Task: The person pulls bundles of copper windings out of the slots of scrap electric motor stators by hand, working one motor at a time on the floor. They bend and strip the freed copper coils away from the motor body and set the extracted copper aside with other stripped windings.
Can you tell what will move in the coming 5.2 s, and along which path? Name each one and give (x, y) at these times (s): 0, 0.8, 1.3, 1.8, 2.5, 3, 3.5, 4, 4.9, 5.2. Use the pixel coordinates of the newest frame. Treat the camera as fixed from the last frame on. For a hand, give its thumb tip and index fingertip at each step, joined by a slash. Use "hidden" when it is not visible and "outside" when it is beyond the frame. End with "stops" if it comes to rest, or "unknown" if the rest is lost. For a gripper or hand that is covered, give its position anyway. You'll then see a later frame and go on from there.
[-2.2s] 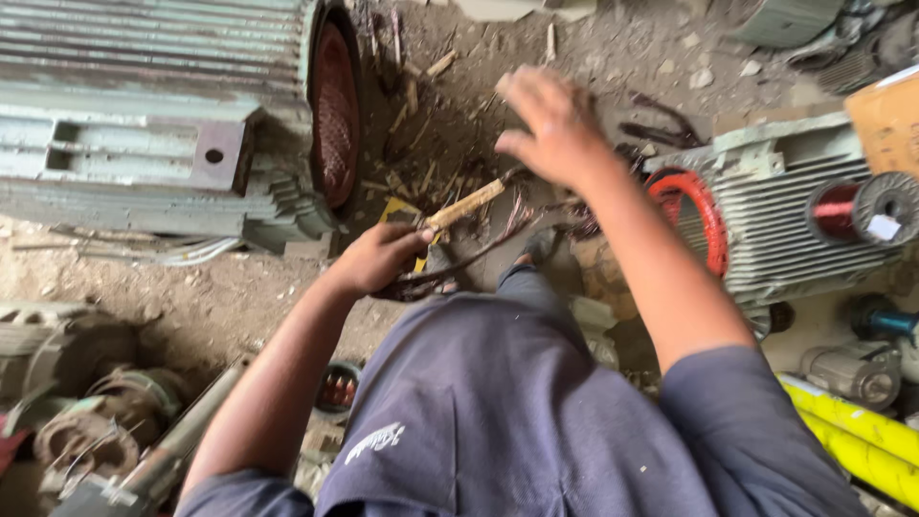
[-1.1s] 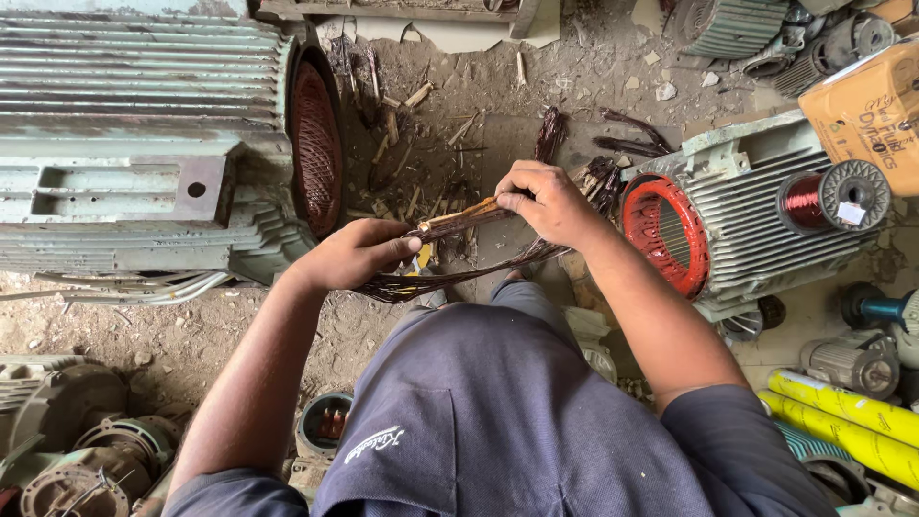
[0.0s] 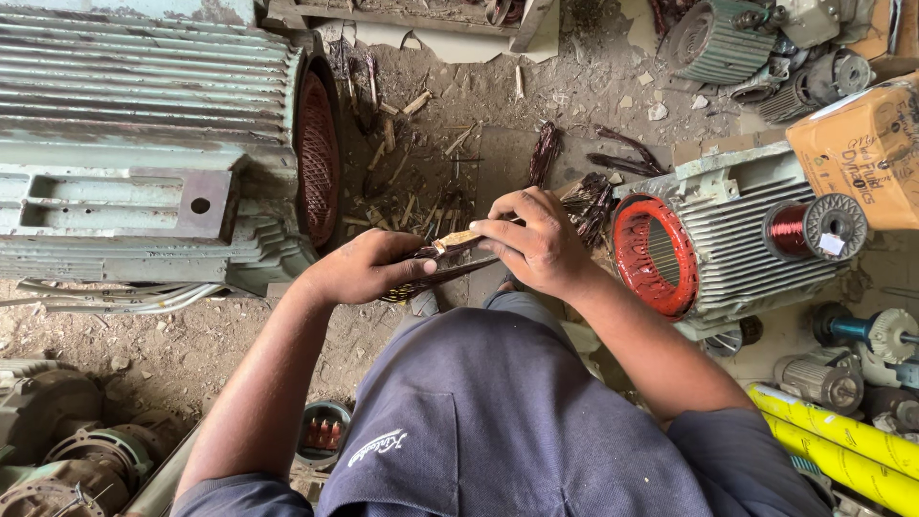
looped copper winding coil: (452, 264) (469, 259) (453, 262) (457, 264) (458, 254) (467, 244) (474, 254) (469, 245) (457, 242) (457, 246)
tan insulation paper sleeve: (459, 238) (470, 235) (484, 241) (486, 246) (484, 239) (514, 264) (509, 277) (503, 265) (482, 257) (483, 267)
left hand: (433, 269)/(424, 267) (446, 266)/(427, 260) (450, 283)/(426, 267) (457, 289)/(427, 270) (461, 285)/(433, 270) (450, 283)/(446, 274) (451, 291)/(447, 284) (454, 280)/(439, 279) (446, 280)/(429, 268) (451, 282)/(442, 271)
right hand: (485, 247)/(482, 229) (492, 230)/(491, 227) (479, 261)/(476, 232) (481, 256)/(479, 248) (500, 246)/(492, 207) (520, 252)/(510, 251) (519, 265)/(520, 259) (518, 254)/(514, 246) (506, 250)/(504, 243) (489, 266)/(481, 251)

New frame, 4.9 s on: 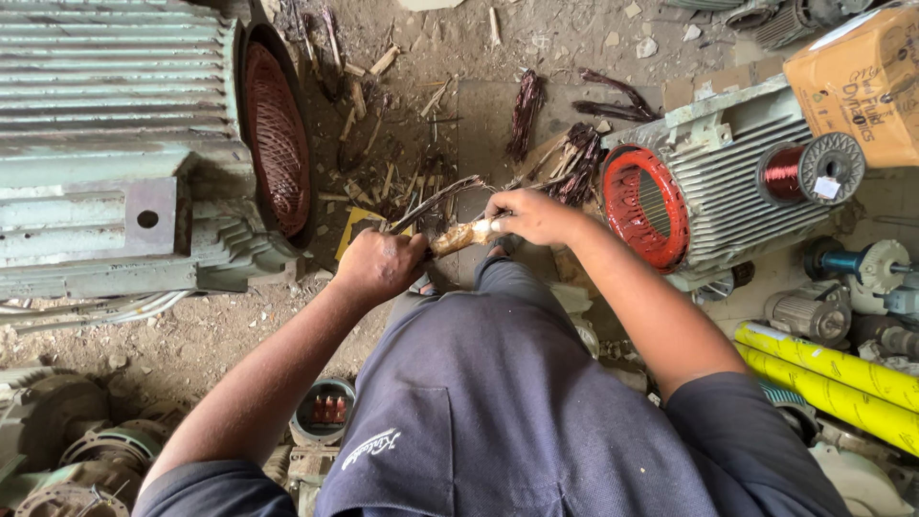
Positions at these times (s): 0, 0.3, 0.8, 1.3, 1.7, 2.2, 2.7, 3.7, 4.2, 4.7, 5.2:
looped copper winding coil: (435, 223) (436, 227) (430, 220) (431, 209) (414, 167) (416, 148) (421, 153) (431, 194) (455, 194) (477, 163) (535, 43)
tan insulation paper sleeve: (464, 236) (465, 246) (458, 242) (528, 187) hidden hidden hidden hidden hidden hidden hidden
left hand: (428, 265)/(409, 253) (433, 265)/(423, 255) (426, 264)/(417, 258) (411, 258)/(397, 251) (395, 243)/(386, 227) (392, 231)/(397, 192) (395, 232)/(398, 203) (409, 238)/(406, 226) (417, 217)/(405, 205) (481, 124)/(468, 152) outside
right hand: (488, 227)/(485, 219) (472, 246)/(462, 230) (474, 235)/(473, 228) (520, 180)/(522, 172) (472, 174)/(467, 156) (434, 192)/(433, 185) (453, 188)/(449, 185) (457, 201)/(462, 195) (475, 240)/(480, 158) (522, 195)/(538, 122) (571, 125)/(617, 62)

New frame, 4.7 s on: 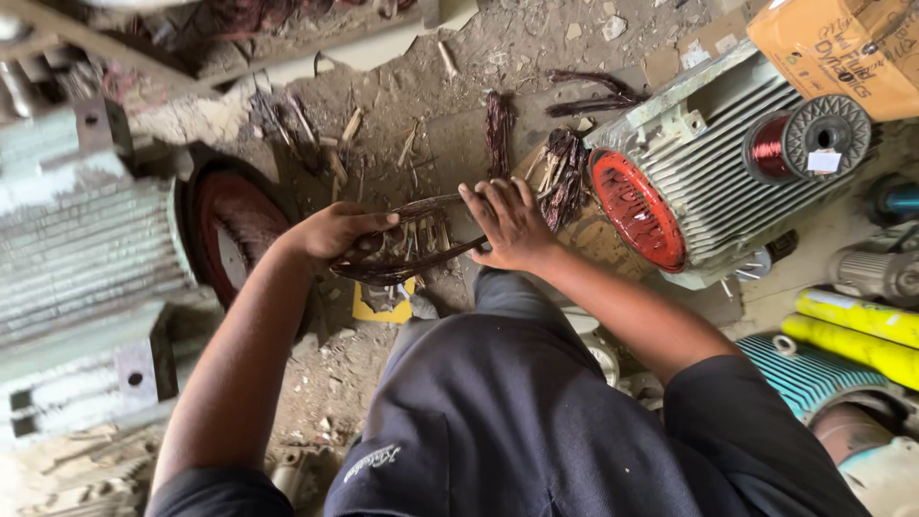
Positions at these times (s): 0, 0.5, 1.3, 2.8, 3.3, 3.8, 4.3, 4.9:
looped copper winding coil: (416, 241) (434, 122) outside outside (503, 143) (515, 108) (499, 120) (544, 89)
dark stripped copper wire bundle: (498, 134) (498, 134) (498, 134) (498, 134) (498, 134) (498, 134) (488, 132) (540, 100)
left hand: (398, 216)/(400, 239) (337, 50)/(392, 30) outside outside (493, 93)/(482, 118) (517, 159)/(513, 162) (494, 189)/(485, 190) (496, 205)/(486, 203)
right hand: (475, 254)/(465, 188) (491, 189)/(517, 119) (510, 31)/outside (487, 8)/(515, 18) (477, 145)/(483, 154) (577, 102)/(581, 111) (473, 168)/(500, 160) (514, 136)/(525, 141)

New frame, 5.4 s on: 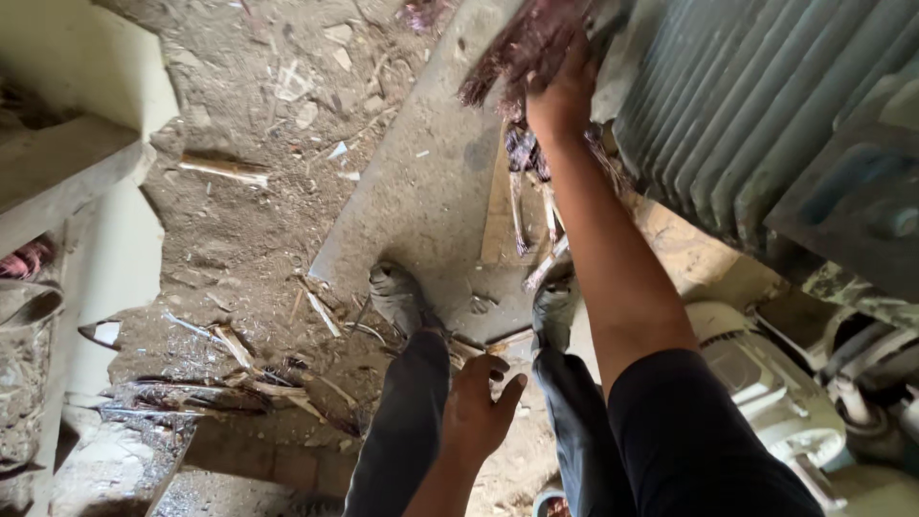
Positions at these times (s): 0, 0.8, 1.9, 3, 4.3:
dark stripped copper wire bundle: (528, 43) (579, 88) stops
folded copper winding coil: (593, 225) (590, 222) outside (640, 74) hidden
V-shaped copper coil with insulation: hidden (561, 179) (561, 179) hidden (586, 241)
left hand: (524, 375)/(504, 367) (548, 389)/(526, 381) outside (518, 287)/(514, 261) (514, 320)/(497, 297)
right hand: (528, 57)/outside (571, 199)/(613, 162) outside (536, 99)/(606, 32) (566, 247)/(572, 235)

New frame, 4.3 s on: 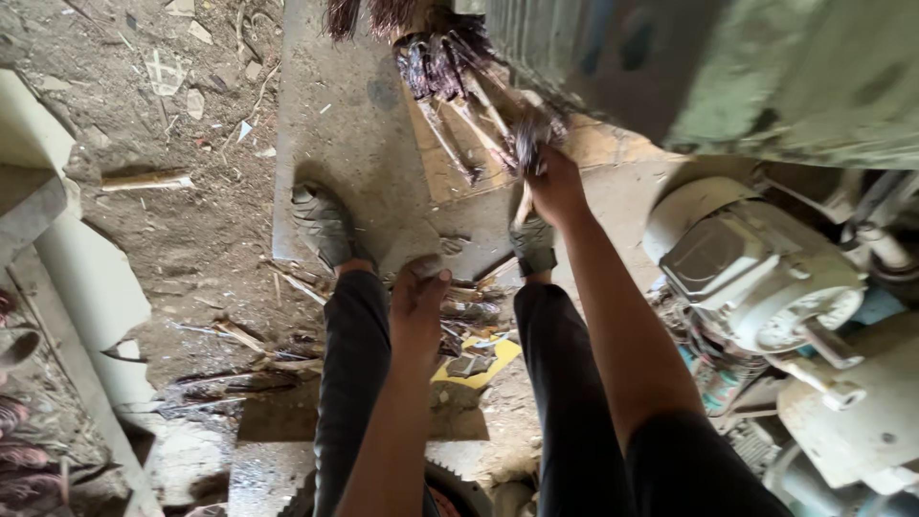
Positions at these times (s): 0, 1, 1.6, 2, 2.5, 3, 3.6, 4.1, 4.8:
V-shaped copper coil with insulation: (531, 151) hidden hidden outside outside outside outside outside outside
right hand: (516, 163)/(520, 148) outside unknown

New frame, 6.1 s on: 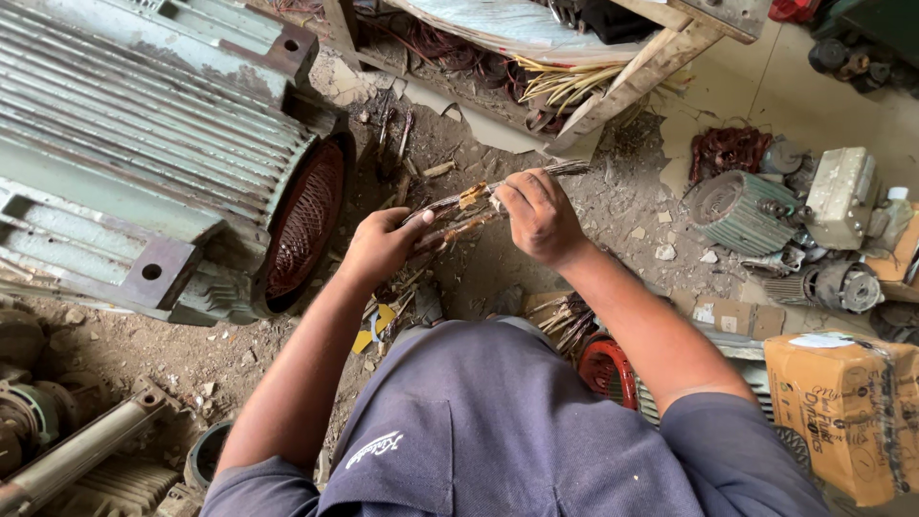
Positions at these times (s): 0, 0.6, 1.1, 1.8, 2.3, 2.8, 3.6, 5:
V-shaped copper coil with insulation: (467, 210) (394, 146) (455, 163) (478, 159) (487, 151) (487, 149) (460, 151) (465, 184)
left hand: (429, 216)/(417, 235) (348, 175)/(357, 192) (417, 202)/(420, 228) (449, 193)/(448, 206) (453, 198)/(451, 214) (458, 198)/(454, 212) (416, 179)/(424, 199) (428, 215)/(433, 233)
right hand: (509, 197)/(500, 190) (513, 198)/(509, 190) (456, 154)/(449, 151) (495, 140)/(490, 136) (491, 142)/(486, 150) (485, 142)/(486, 161) (520, 179)/(534, 179) (560, 151)/(563, 160)

